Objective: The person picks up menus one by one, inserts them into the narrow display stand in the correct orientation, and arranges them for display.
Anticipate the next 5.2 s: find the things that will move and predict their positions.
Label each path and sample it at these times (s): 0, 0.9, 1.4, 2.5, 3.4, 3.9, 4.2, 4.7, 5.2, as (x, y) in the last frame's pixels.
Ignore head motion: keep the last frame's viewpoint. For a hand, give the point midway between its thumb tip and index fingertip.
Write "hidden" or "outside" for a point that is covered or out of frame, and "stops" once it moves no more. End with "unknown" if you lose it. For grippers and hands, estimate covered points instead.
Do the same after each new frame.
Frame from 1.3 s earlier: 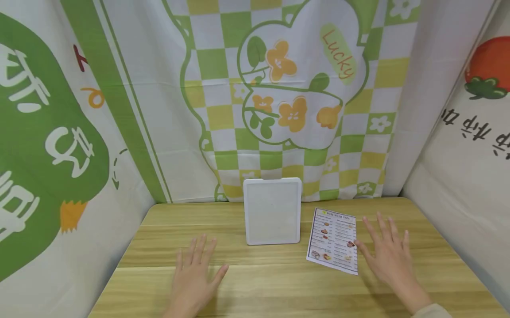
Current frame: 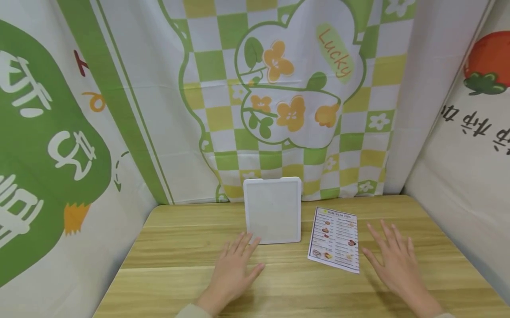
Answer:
left hand: (255, 248) (273, 247) (282, 246) (296, 250) (305, 253) (309, 253) stops
right hand: (356, 234) (354, 240) (352, 241) (343, 249) (341, 258) (341, 258) (341, 255) (343, 249) (347, 243)

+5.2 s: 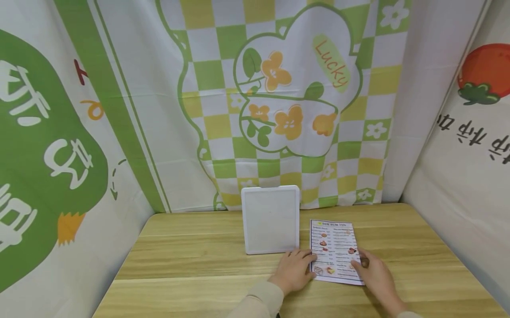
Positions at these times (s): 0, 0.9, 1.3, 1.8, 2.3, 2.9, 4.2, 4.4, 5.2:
printed paper menu: (335, 252) (338, 254) (340, 255) (340, 259) (341, 256) (337, 253) (312, 249) (306, 246) (282, 232)
left hand: (308, 262) (308, 257) (306, 250) (308, 247) (307, 246) (303, 244) (277, 250) (272, 250) (248, 236)
right hand: (346, 252) (351, 252) (354, 252) (354, 254) (359, 253) (356, 254) (331, 248) (325, 246) (302, 232)

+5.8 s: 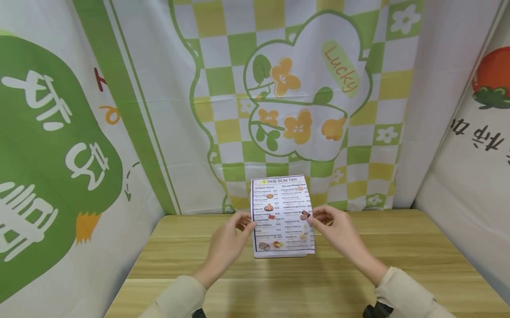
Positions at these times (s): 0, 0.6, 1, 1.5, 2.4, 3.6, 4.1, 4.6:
printed paper menu: (283, 216) (280, 193) (279, 183) (279, 172) (276, 151) (275, 153) stops
left hand: (248, 220) (248, 201) (247, 191) (248, 179) (246, 162) (246, 164) stops
right hand: (302, 216) (300, 197) (298, 189) (297, 178) (295, 159) stops

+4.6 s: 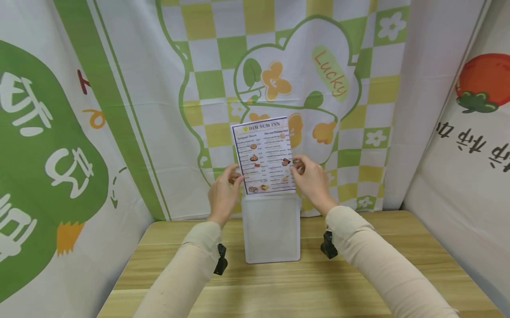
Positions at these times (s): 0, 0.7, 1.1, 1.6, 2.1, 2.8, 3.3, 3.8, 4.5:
printed paper menu: (265, 157) (265, 164) (266, 172) (265, 178) (267, 184) (269, 195) (269, 204) (270, 210) (272, 223)
left hand: (235, 170) (237, 177) (237, 179) (236, 182) (236, 176) (237, 179) (238, 180) (239, 178) (242, 192)
right hand: (284, 163) (284, 170) (283, 177) (282, 177) (283, 181) (281, 182) (279, 182) (280, 184) (282, 189)

